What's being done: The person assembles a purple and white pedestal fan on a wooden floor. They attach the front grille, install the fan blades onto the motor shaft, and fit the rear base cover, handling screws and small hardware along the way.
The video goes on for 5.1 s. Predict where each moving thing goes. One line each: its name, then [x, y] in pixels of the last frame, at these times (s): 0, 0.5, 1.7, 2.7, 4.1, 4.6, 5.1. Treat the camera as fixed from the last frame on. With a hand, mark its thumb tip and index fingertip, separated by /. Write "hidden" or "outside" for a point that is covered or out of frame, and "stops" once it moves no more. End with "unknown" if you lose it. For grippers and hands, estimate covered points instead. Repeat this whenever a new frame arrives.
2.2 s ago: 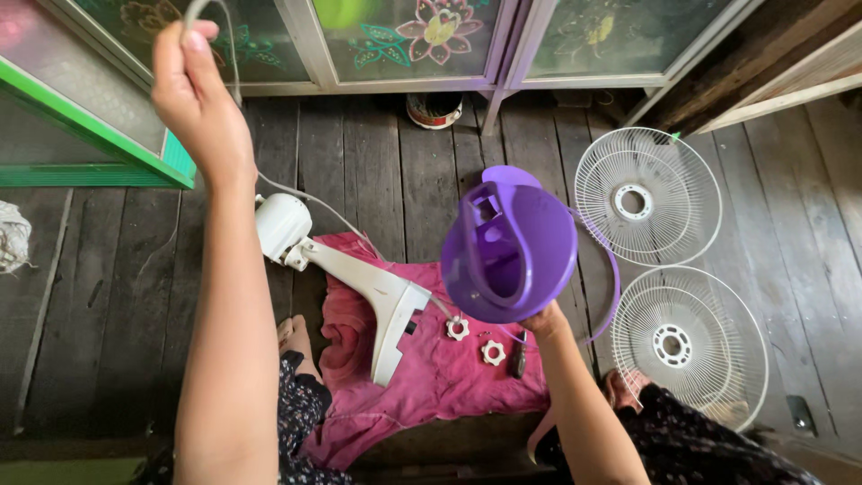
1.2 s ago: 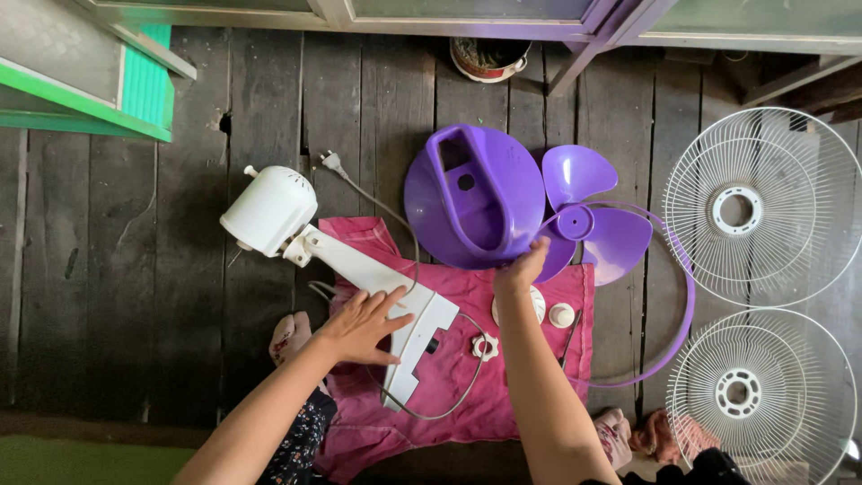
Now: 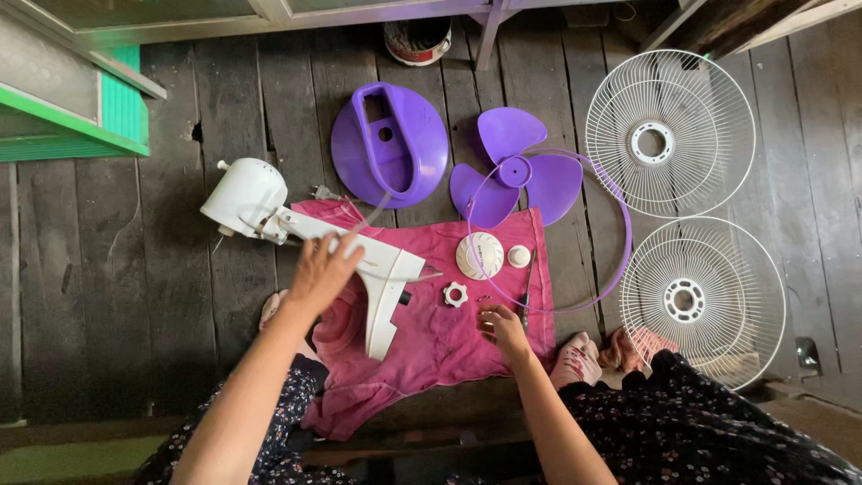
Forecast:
white fan motor and stand: [323, 240] [323, 240] [308, 256] [312, 270] [319, 270] [310, 262] [310, 262]
grey power cord: [366, 225] [384, 171] [383, 188] stops
thin purple grille ring: [550, 230] [550, 230] [549, 214] [666, 170] [638, 177] [519, 135] [501, 153]
left hand: [342, 262]/[357, 246] [387, 210]/[392, 195] [359, 278]/[348, 287] [360, 306]/[343, 312] [342, 311]/[319, 300] [426, 229]/[422, 208] [402, 217]/[408, 189]
right hand: [485, 315]/[482, 310] [515, 318]/[514, 307] [549, 303]/[554, 301] [612, 277]/[618, 277] [607, 249]/[617, 250] [537, 236]/[543, 231] [527, 243]/[533, 239]

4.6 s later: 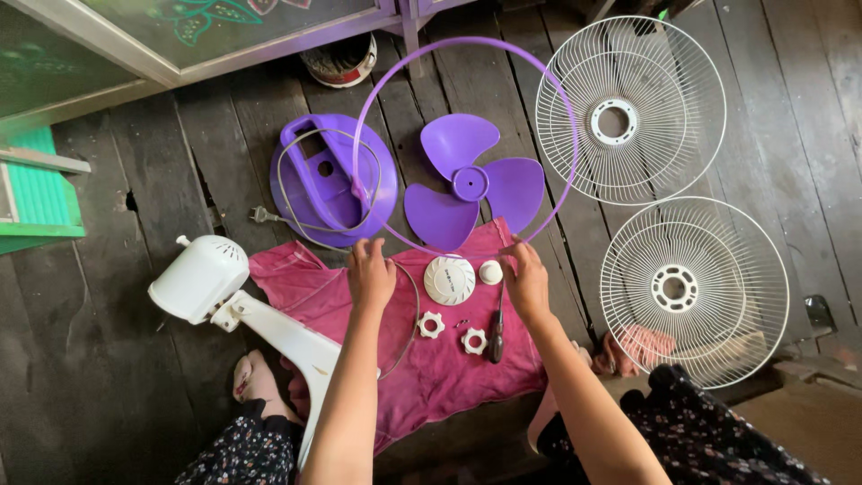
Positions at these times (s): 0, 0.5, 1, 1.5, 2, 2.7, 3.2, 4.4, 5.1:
white fan motor and stand: [269, 325] [269, 325] [269, 325] [269, 325] [272, 339] [239, 322] [227, 394] [256, 305] [211, 315]
thin purple grille ring: [466, 148] [453, 165] [458, 164] [468, 181] stops
left hand: [388, 261]/[379, 240] [363, 249]/[364, 218] [378, 227]/[370, 213] [378, 252]/[372, 238] [273, 322]/[269, 329] [242, 305]/[234, 301] [287, 354]/[204, 365] [274, 316]/[260, 298] [248, 303]/[233, 285]
right hand: [502, 258]/[507, 251] [495, 262]/[500, 257] [518, 249]/[520, 240] [469, 232]/[471, 211] [472, 264]/[469, 257] [452, 312]/[449, 300] [341, 416]/[341, 360] [565, 334]/[587, 344] [604, 332]/[617, 340]

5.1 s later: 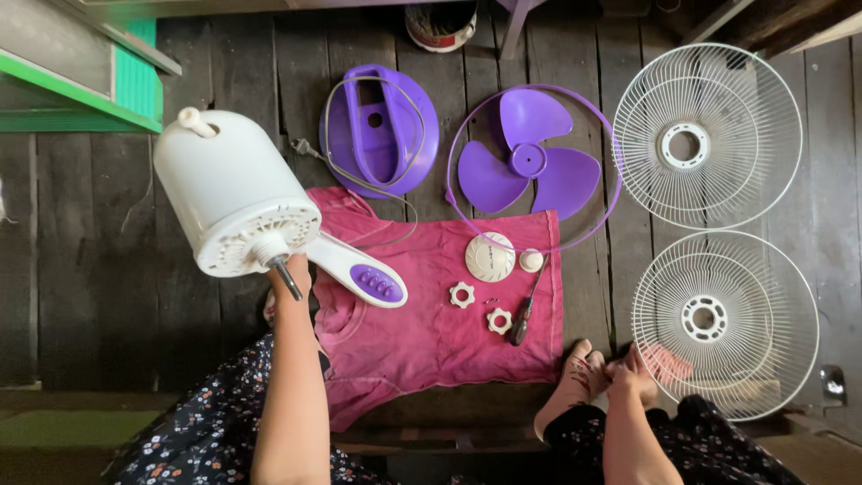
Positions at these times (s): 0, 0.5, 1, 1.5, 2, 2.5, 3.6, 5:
white fan motor and stand: [269, 229] [264, 242] [292, 240] [289, 249] [269, 257] [212, 336] [215, 288] [203, 308]
small salmon-pink rag: [652, 366] [623, 350] [512, 295] [49, 355] [219, 278] [347, 343] [313, 351] [306, 379]
left hand: [301, 230]/[290, 210] [297, 235]/[285, 215] [312, 244]/[298, 227] [317, 233]/[312, 218] [305, 255]/[292, 232] [275, 308]/[253, 249] [285, 280]/[286, 239] [202, 271]/[276, 267]
right hand: [624, 345]/[634, 356] [637, 338]/[639, 337] [576, 278]/[551, 258] [161, 299]/[149, 258] [256, 281]/[229, 235] [345, 363]/[344, 310] [312, 358]/[335, 298] [314, 412]/[283, 387]

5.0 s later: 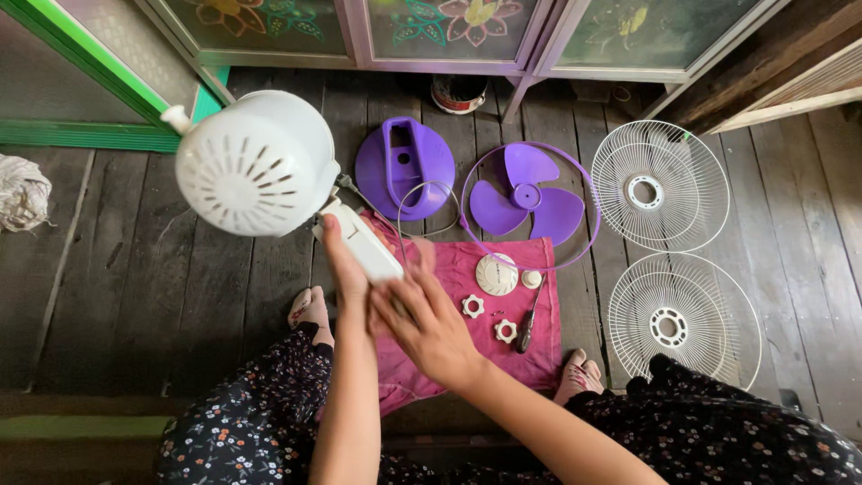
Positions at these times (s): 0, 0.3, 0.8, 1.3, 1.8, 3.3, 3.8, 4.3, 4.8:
white fan motor and stand: [337, 226] [332, 232] [334, 226] [348, 234] [327, 238] [337, 235] [325, 248] [346, 231] [349, 233]
small salmon-pink rag: [415, 263] [451, 337] [423, 300] [387, 284] [405, 278] [478, 279] [504, 323] [480, 313] [489, 312]
left hand: [319, 218]/[362, 228] [303, 227]/[350, 232] [308, 218]/[353, 226] [315, 229]/[363, 237] [292, 229]/[352, 237] [291, 229]/[355, 239] [277, 232]/[335, 234] [344, 207]/[353, 211] [364, 222]/[339, 195]
right hand: [388, 328]/[378, 293] [449, 375]/[432, 342] [419, 335]/[420, 310] [397, 308]/[398, 291] [407, 290]/[404, 274] [487, 273]/[480, 281] [517, 299]/[502, 304] [462, 356]/[482, 293] [474, 341]/[487, 295]

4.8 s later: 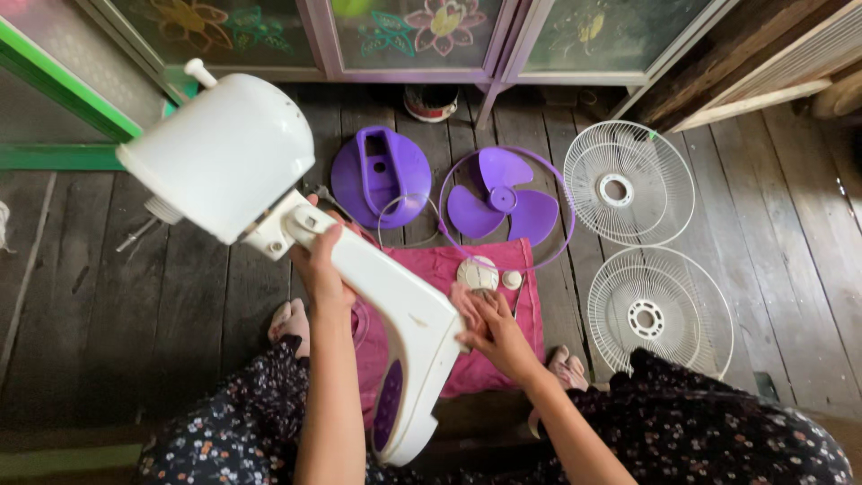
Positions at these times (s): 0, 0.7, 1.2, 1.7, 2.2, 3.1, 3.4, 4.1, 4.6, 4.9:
white fan motor and stand: [323, 238] [330, 249] [315, 255] [324, 265] [320, 263] [337, 274] [337, 270] [343, 273] [316, 249] [312, 249]
small salmon-pink rag: [470, 309] [452, 303] [461, 378] [487, 329] [482, 290] [448, 362] [495, 312] [449, 292] [440, 326] [433, 327]
left hand: [337, 226]/[311, 201] [311, 228]/[305, 226] [277, 234]/[273, 238] [272, 248]/[294, 244] [268, 248]/[288, 241] [280, 259]/[304, 254] [276, 253]/[297, 248] [291, 254]/[311, 247] [273, 252]/[290, 246] [274, 254]/[284, 253]
right hand: [457, 338]/[467, 292] [448, 323]/[445, 314] [459, 403]/[448, 388] [492, 322]/[488, 308] [473, 293]/[490, 278] [446, 370]/[459, 348] [502, 313]/[506, 297] [449, 283]/[436, 279] [427, 362]/[438, 318] [424, 343]/[432, 332]

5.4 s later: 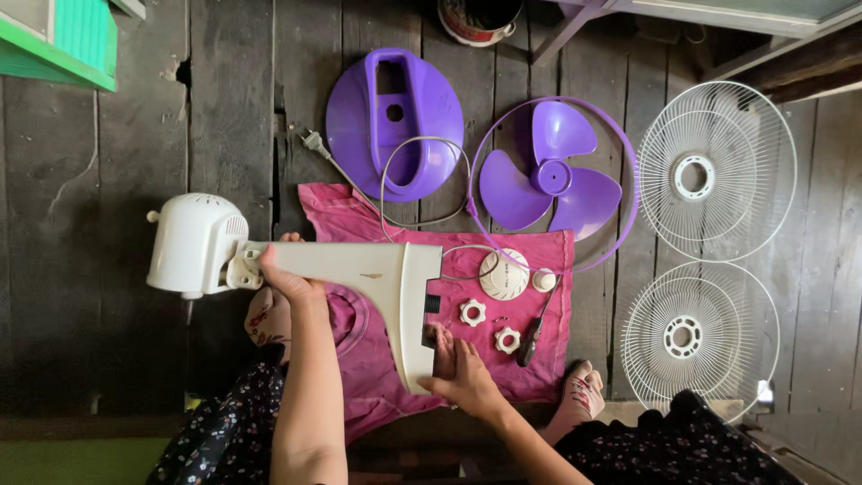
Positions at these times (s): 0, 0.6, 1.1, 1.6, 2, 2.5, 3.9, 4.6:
grey power cord: [418, 190] [418, 190] [418, 190] [418, 190] [418, 190] [418, 190] [418, 190] [421, 208]
small salmon-pink rag: [442, 346] [441, 341] [541, 396] [578, 423] [620, 388] [662, 362] [564, 330] [563, 331]
left hand: [266, 246]/[284, 235] [291, 253]/[290, 248] [397, 350]/[395, 362] [432, 362]/[428, 351] [387, 333]/[425, 297] [373, 193]/[389, 185] [421, 168]/[405, 166] [379, 161]/[332, 148]
right hand: [423, 385]/[451, 339] [429, 368]/[451, 336] [543, 391]/[544, 387] [606, 405]/[587, 419] [650, 383]/[637, 376] [674, 372]/[674, 354] [578, 327]/[580, 317] [578, 327]/[577, 320]

